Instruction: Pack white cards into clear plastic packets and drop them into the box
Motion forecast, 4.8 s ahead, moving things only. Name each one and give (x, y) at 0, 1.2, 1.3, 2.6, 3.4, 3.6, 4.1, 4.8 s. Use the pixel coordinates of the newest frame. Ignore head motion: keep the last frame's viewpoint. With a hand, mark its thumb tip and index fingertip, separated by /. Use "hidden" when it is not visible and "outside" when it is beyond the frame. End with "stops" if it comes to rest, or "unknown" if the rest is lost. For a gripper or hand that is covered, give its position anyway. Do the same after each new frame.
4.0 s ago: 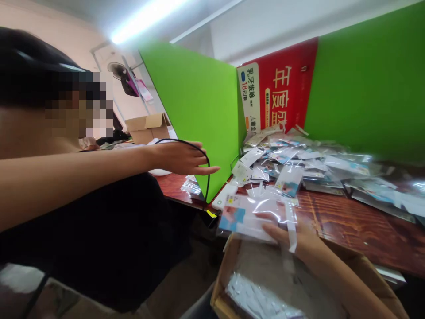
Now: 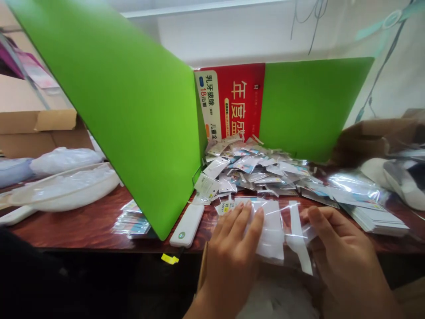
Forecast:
clear plastic packet with printed card: (267, 230) (253, 241) (253, 242) (249, 242) (250, 255) (262, 253) (278, 284) (257, 288)
white adhesive backing strip: (297, 236) (279, 250) (280, 250) (275, 252) hidden hidden hidden hidden
left hand: (242, 241)/(260, 214) (228, 255)/(245, 225) (230, 256)/(245, 225) (237, 255)/(248, 225) (265, 241)/(270, 225) (261, 233)/(260, 206) (268, 243)/(274, 227) (252, 254)/(259, 224)
right hand: (308, 212)/(302, 216) (309, 246)/(300, 228) (302, 249)/(297, 230) (274, 287)/(249, 273) (248, 232)/(243, 234) (260, 224)/(254, 226) (269, 223)/(263, 226) (257, 228)/(252, 235)

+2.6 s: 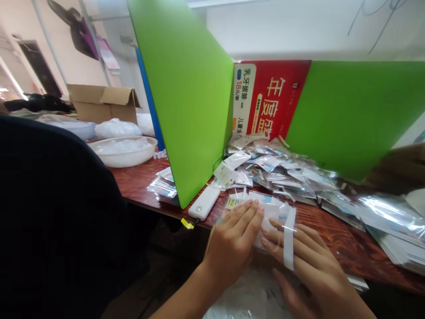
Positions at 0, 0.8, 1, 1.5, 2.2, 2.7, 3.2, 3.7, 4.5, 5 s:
clear plastic packet with printed card: (264, 223) (265, 232) (276, 235) (283, 269) (262, 266) (261, 254) (256, 257) (249, 215) (263, 245) (275, 254)
white adhesive backing strip: (289, 237) hidden hidden hidden hidden hidden hidden (308, 261) hidden hidden
left hand: (251, 232)/(265, 210) (283, 224)/(288, 214) (277, 219)/(280, 197) (279, 234)/(288, 222) (262, 239)/(273, 216) (259, 228)/(264, 207) (257, 232)/(267, 210) (237, 198)/(235, 190) (261, 214)/(260, 203) (260, 212)/(261, 212)
right hand: (281, 265)/(262, 245) (267, 213)/(262, 214) (279, 211)/(272, 211) (285, 216)/(277, 218) (272, 217)/(266, 223) (289, 212)/(284, 207) (268, 213)/(264, 215) (300, 228)/(297, 232) (279, 217)/(272, 212) (294, 227)/(292, 218)

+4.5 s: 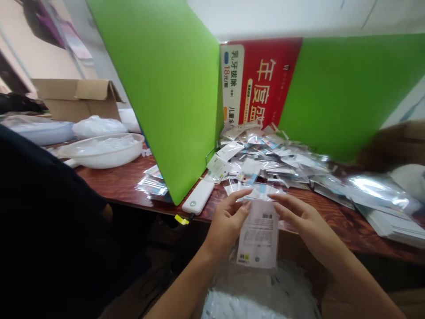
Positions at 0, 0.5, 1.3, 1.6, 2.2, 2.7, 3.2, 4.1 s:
clear plastic packet with printed card: (258, 234) (270, 242) (269, 247) (266, 231) (275, 228) (278, 247) (274, 236) (267, 232)
left hand: (254, 204)/(253, 192) (254, 202)/(254, 201) (252, 202)/(251, 205) (255, 202)/(251, 203) (268, 215)/(253, 188) (272, 248)/(260, 196) (272, 243)/(255, 191) (261, 214)/(261, 222)
right hand: (274, 205)/(267, 200) (288, 213)/(286, 205) (287, 216)/(280, 211) (295, 221)/(277, 204) (309, 212)/(294, 199) (282, 218)/(278, 202) (277, 214)/(276, 209) (269, 212)/(273, 216)

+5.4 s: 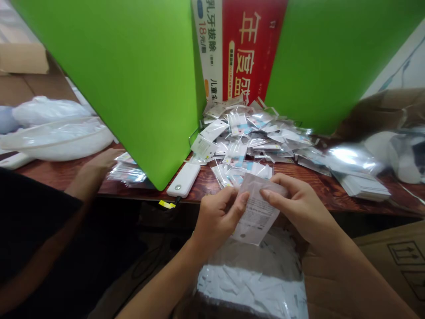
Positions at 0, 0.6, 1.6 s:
left hand: (247, 195)/(245, 206) (248, 197)/(245, 210) (249, 186)/(234, 183)

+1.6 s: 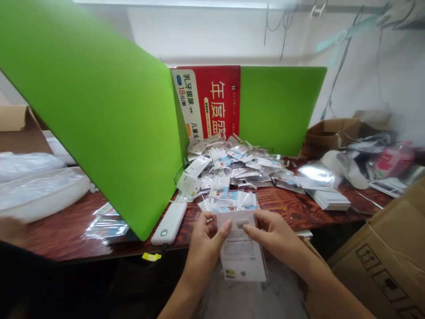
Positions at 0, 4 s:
clear plastic packet with printed card: (240, 245) (246, 202)
left hand: (231, 220)/(219, 218) (254, 206)/(246, 199)
right hand: (242, 226)/(238, 225) (254, 187)/(253, 190)

